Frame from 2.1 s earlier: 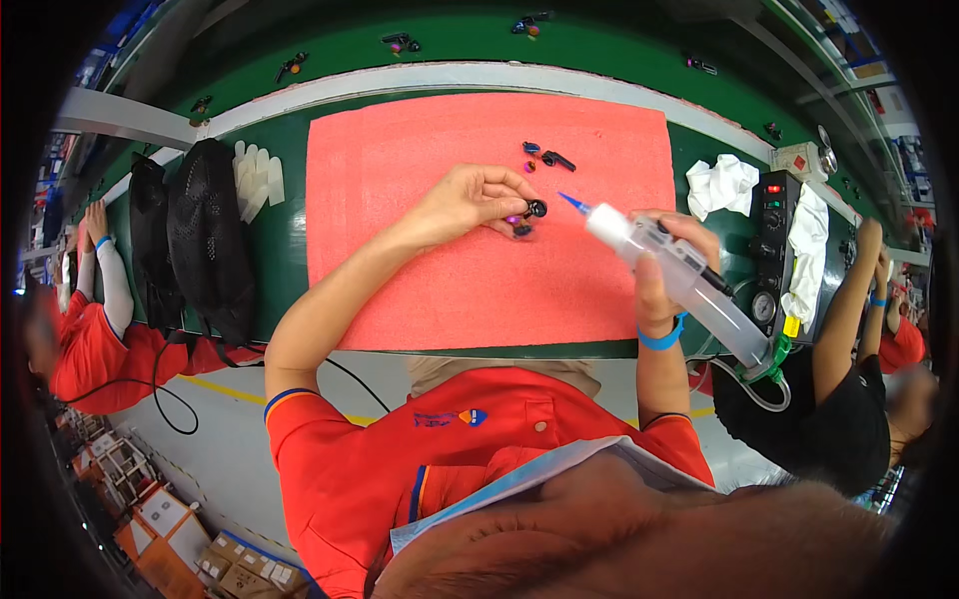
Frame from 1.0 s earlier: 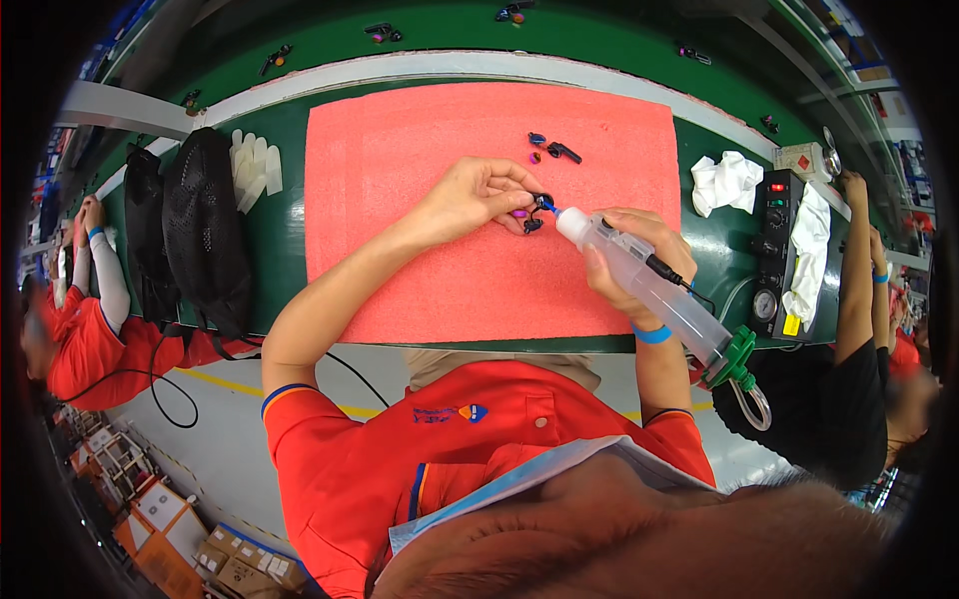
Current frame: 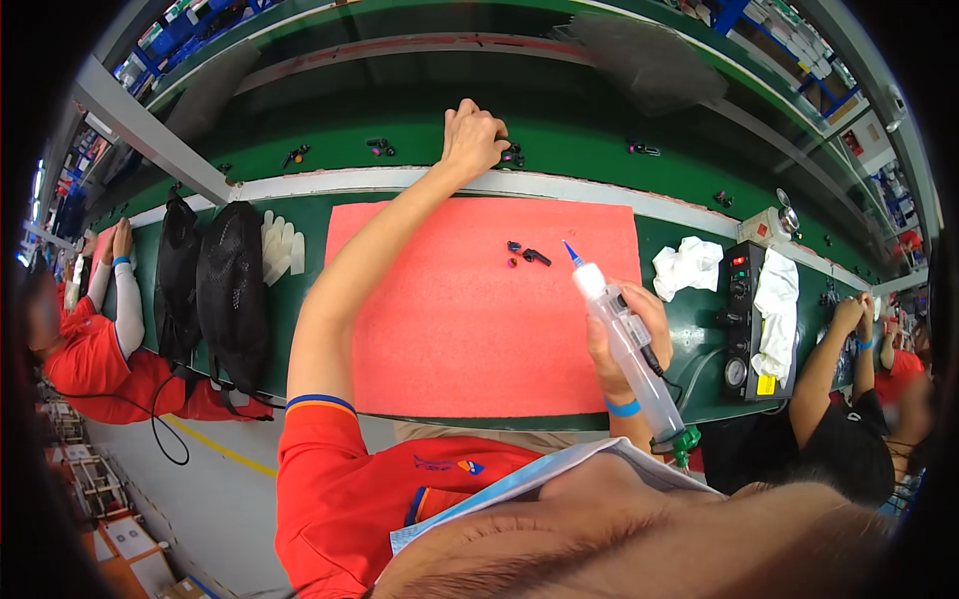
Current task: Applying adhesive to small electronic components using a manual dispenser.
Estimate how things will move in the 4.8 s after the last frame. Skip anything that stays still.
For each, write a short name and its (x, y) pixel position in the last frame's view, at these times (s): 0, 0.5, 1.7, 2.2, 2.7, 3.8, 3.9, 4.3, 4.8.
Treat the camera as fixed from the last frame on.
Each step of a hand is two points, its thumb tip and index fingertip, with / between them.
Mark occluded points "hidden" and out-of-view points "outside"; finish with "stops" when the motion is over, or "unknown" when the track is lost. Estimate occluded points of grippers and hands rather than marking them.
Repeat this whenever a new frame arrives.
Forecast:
clear adhesive syringe with blue tip: (626, 347) (617, 347) (620, 345) (609, 347) (619, 343) (631, 353) (622, 357) (608, 357) (603, 358)
black earbud assembly with magenta part: (511, 154) (407, 152) stops
black earbud assembly with magenta part: hidden hidden (523, 287) (524, 290) (525, 292) (505, 297) stops
left hand: (503, 139)/(504, 129) (483, 119)/(482, 111) (513, 290)/(511, 288) (512, 294)/(513, 291) (510, 293)/(512, 292) (507, 290)/(517, 286) stops
right hand: (591, 320)/(628, 286) (583, 317)/(617, 290) (565, 318)/(591, 294) (557, 317)/(581, 296) (558, 314)/(584, 294) (591, 329)/(628, 292) (579, 333)/(612, 296) (558, 328)/(582, 301) (554, 329)/(577, 303)

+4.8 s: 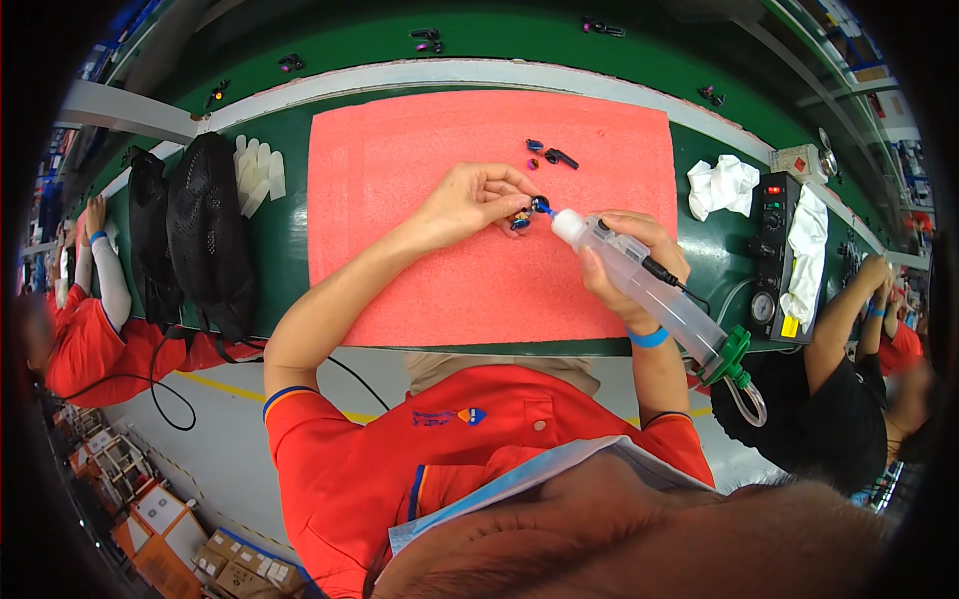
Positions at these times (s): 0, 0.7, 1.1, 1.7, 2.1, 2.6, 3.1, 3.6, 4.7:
clear adhesive syringe with blue tip: (641, 285) (641, 283) (636, 287) (672, 289) (669, 292) (677, 289) (677, 284) (682, 279) (676, 275)
black earbud assembly with magenta part: (530, 211) (528, 214) (527, 213) (512, 217) (541, 218) (566, 45) (475, 33) stops
black earbud assembly with magenta part: (602, 28) (602, 28) (602, 28) (602, 28) (602, 28) (602, 28) (602, 28) (602, 28) (534, 166)
left hand: (525, 200)/(536, 194) (527, 202)/(535, 198) (528, 198)/(534, 195) (488, 181)/(478, 183) (501, 193)/(497, 194) (531, 42)/(525, 37) (551, 10)/(564, 6) (479, 29)/(495, 22) (515, 156)/(506, 153)
right hand: (584, 247)/(613, 218) (585, 247)/(619, 218) (580, 247)/(616, 221) (626, 251)/(673, 218) (618, 245)/(667, 217) (631, 246)/(678, 222) (628, 243)/(676, 215) (642, 236)/(687, 207) (632, 240)/(674, 204)

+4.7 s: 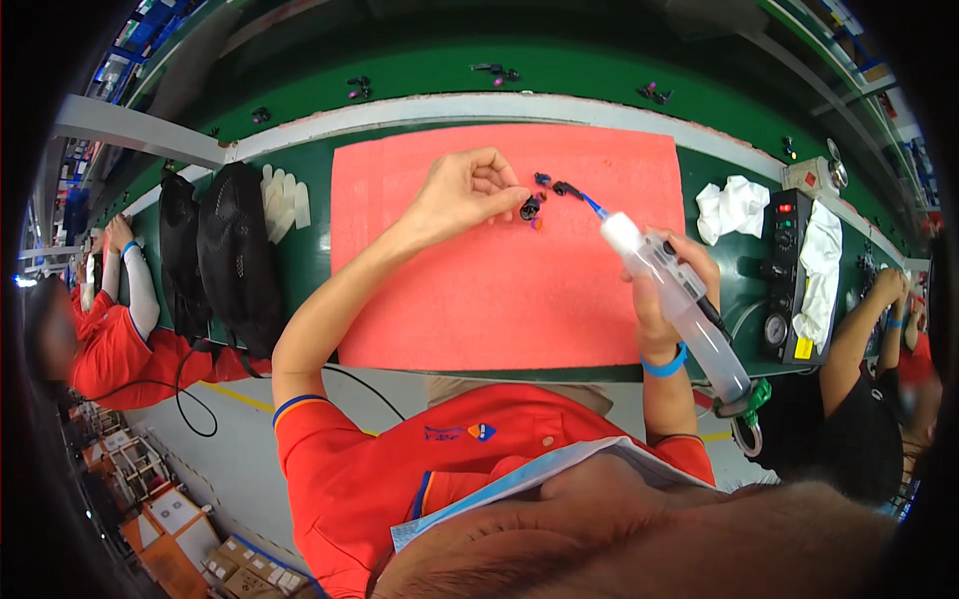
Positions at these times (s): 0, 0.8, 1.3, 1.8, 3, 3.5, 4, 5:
clear adhesive syringe with blue tip: (677, 307) (647, 314) (640, 313) (638, 313) (641, 314) stops
black earbud assembly with magenta part: (532, 210) (538, 242) (538, 244) (537, 246) (540, 247) hidden hidden (549, 247)
left hand: (525, 193)/(516, 190) (524, 243)/(524, 237) stops
right hand: (635, 273)/(676, 236) (590, 282)/(619, 250) stops

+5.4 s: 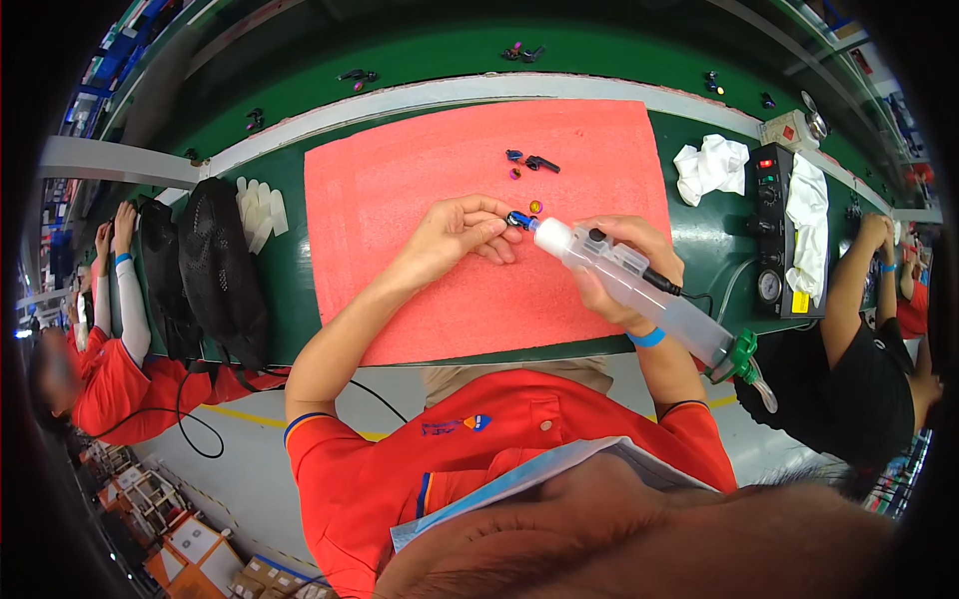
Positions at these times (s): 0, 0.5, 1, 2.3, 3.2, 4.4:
clear adhesive syringe with blue tip: (637, 291) (653, 284) (631, 279) (627, 282) (660, 266) (652, 273)
black earbud assembly with magenta part: (520, 219) (498, 230) (499, 233) (498, 237) (415, 62) (346, 75)
black earbud assembly with magenta part: (523, 54) (523, 54) (523, 54) (523, 54) (523, 54) (479, 114)
left hand: (503, 220)/(512, 216) (497, 221)/(509, 215) (498, 220)/(512, 215) (502, 224)/(513, 219) (410, 60)/(409, 54) (479, 110)/(473, 107)
right hand: (574, 262)/(603, 219) (597, 265)/(630, 218) (570, 254)/(591, 217) (566, 258)/(582, 225) (611, 237)/(648, 192) (601, 242)/(639, 198)

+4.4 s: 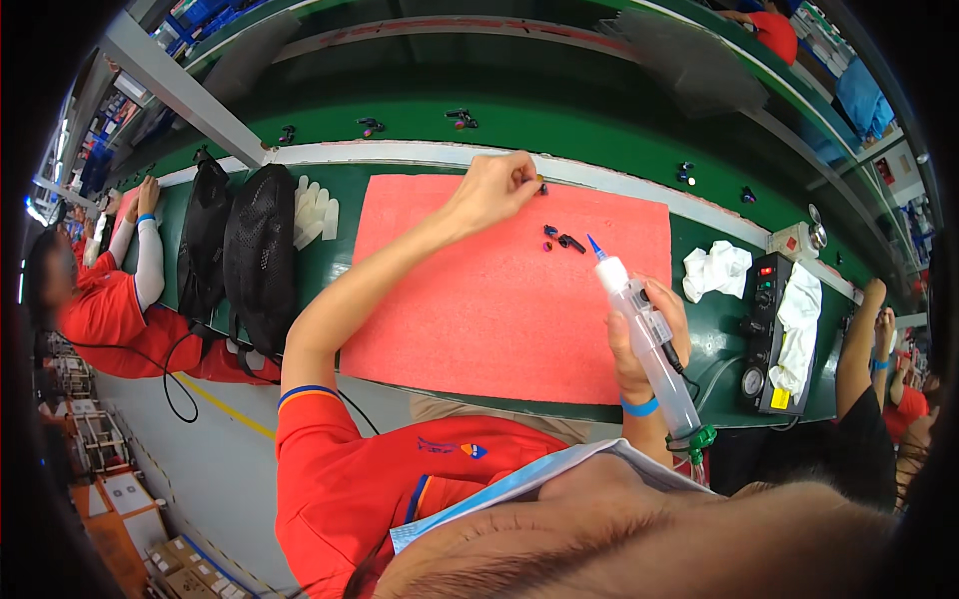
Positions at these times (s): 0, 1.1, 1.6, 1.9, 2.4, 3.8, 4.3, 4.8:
clear adhesive syringe with blue tip: (647, 346) (639, 348) (632, 346) (629, 346) (627, 349) (643, 353) (626, 351) (626, 351)
black earbud assembly with magenta part: (539, 187) (547, 280) (547, 284) (547, 284) (548, 286) (532, 290) (535, 296) (536, 299)
left hand: (531, 185)/(526, 180) (533, 284)/(530, 280) (531, 287)/(529, 282) (532, 287)/(529, 282) (532, 286)/(529, 284) (526, 280)/(534, 276) stops
right hand: (610, 314)/(647, 282) (589, 319)/(620, 292) (581, 316)/(609, 291) (578, 314)/(605, 290) (576, 316)/(603, 293) (595, 327)/(625, 295) (575, 320)/(602, 293) unknown

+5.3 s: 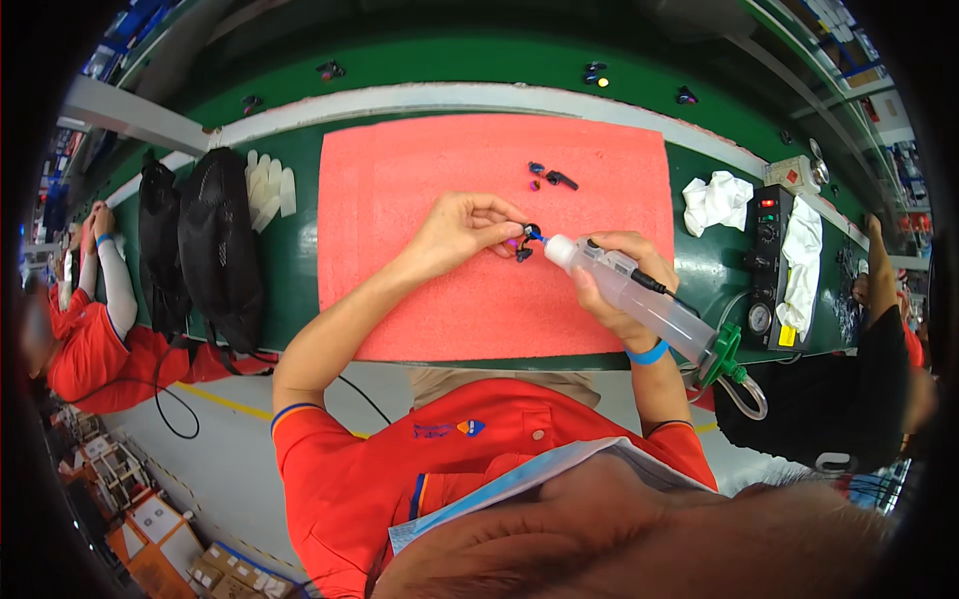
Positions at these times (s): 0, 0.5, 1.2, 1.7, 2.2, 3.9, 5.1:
clear adhesive syringe with blue tip: (635, 299) (657, 298) (668, 290) (667, 293) (657, 294) (643, 285) (665, 299)
black earbud assembly with magenta part: (526, 240) (494, 74) (460, 66) stops
black earbud assembly with magenta part: (596, 75) (596, 75) (575, 95) (559, 110) (546, 216) hidden (528, 233)
left hand: (516, 230)/(524, 223) (490, 66)/(488, 62) (575, 62)/(573, 54) (545, 90)/(540, 87) (525, 217)/(523, 215) unknown
right hand: (579, 269)/(607, 235) (616, 262)/(661, 232) (629, 243)/(674, 220) (626, 255)/(667, 226) (599, 263)/(631, 230) (584, 257)/(611, 229) (615, 270)/(655, 230)

